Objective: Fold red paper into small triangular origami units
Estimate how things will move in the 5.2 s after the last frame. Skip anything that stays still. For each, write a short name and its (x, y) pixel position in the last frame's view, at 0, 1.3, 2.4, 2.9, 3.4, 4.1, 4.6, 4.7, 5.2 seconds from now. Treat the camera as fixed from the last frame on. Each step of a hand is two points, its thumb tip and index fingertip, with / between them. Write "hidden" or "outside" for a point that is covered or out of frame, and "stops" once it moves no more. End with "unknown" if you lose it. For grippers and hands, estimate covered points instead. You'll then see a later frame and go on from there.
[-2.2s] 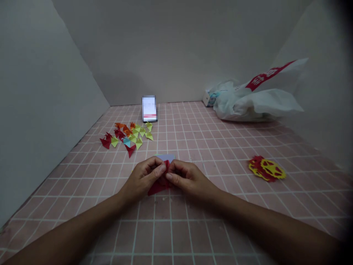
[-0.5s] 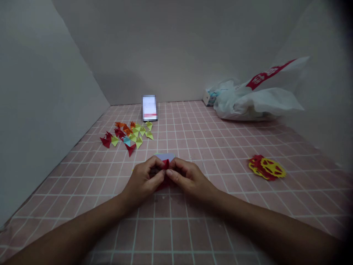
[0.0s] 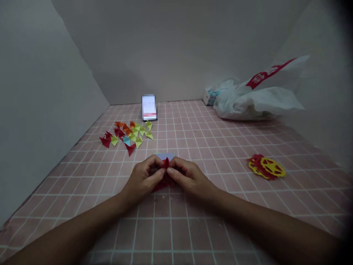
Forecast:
right hand: (167, 170)/(169, 177) (168, 178)/(170, 180) (168, 177)/(170, 180) (167, 176)/(170, 180) (167, 170)/(168, 176) (165, 173)/(170, 177) stops

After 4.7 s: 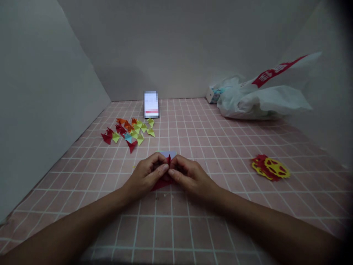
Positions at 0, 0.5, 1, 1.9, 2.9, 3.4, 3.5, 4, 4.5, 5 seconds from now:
small folded red paper: (169, 162) (169, 162) (169, 162) (178, 160) (170, 166) stops
right hand: (169, 173)/(173, 175) (170, 171)/(172, 175) (170, 171)/(173, 175) (181, 158)/(176, 159) (177, 162)/(172, 163) (171, 163)/(175, 168) stops

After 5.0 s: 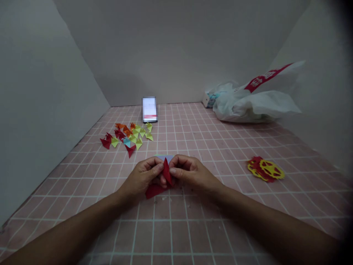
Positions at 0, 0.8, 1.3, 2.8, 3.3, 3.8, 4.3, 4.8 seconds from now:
left hand: (166, 164)/(164, 172) (166, 164)/(163, 170) (169, 167)/(161, 167) (169, 169)/(166, 169) stops
right hand: (168, 169)/(171, 173) (168, 173)/(172, 173) (166, 172)/(170, 175) (168, 175)/(171, 182) stops

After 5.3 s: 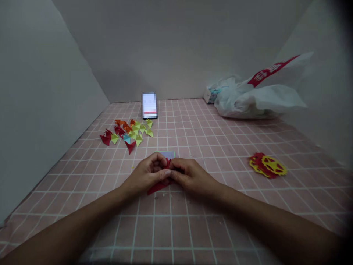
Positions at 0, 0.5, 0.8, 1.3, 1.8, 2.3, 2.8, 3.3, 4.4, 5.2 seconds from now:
right hand: (168, 173)/(168, 180) (169, 171)/(170, 178) (169, 169)/(170, 177) (168, 168)/(169, 176) (168, 169)/(169, 174) (167, 170)/(169, 174) (169, 171)/(171, 174) (171, 172)/(172, 176) (172, 172)/(175, 176) (168, 169)/(171, 171)

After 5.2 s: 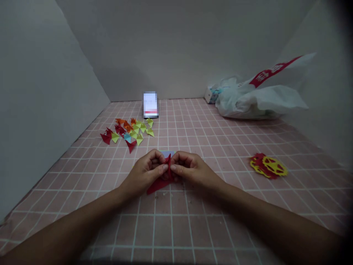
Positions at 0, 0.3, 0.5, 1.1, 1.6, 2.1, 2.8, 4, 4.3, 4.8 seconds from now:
left hand: (170, 166)/(163, 165) (171, 168)/(168, 170) (171, 168)/(166, 168) (170, 167)/(166, 168) (170, 171)/(168, 171) (169, 172)/(169, 174) (171, 172)/(171, 169) (162, 168)/(168, 166) (166, 164)/(167, 164) (167, 160)/(163, 158)
right hand: (169, 168)/(172, 170) (170, 167)/(174, 170) (170, 169)/(172, 172) (170, 166)/(173, 172) (171, 163)/(174, 168) (176, 166)/(172, 169) (173, 171)/(171, 174) (174, 171)/(170, 172) (170, 168)/(171, 171) (171, 159)/(169, 165)

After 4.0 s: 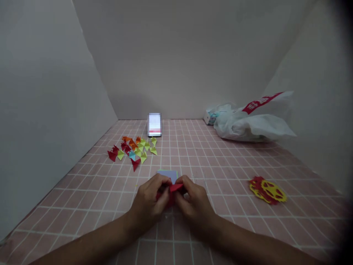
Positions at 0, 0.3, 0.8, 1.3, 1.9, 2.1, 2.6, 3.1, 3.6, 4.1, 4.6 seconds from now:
left hand: (166, 189)/(172, 187) (170, 185)/(170, 185) (171, 182)/(167, 179) (172, 183)/(168, 184) (173, 185)/(171, 185) stops
right hand: (177, 192)/(174, 194) (173, 189)/(174, 193) (175, 181)/(173, 186) (175, 183)/(174, 188) (173, 183)/(176, 189) (172, 187)/(176, 189) (172, 185)/(176, 190) (172, 186)/(176, 190) (173, 186)/(176, 190) (173, 186)/(176, 190) (174, 182)/(177, 187)

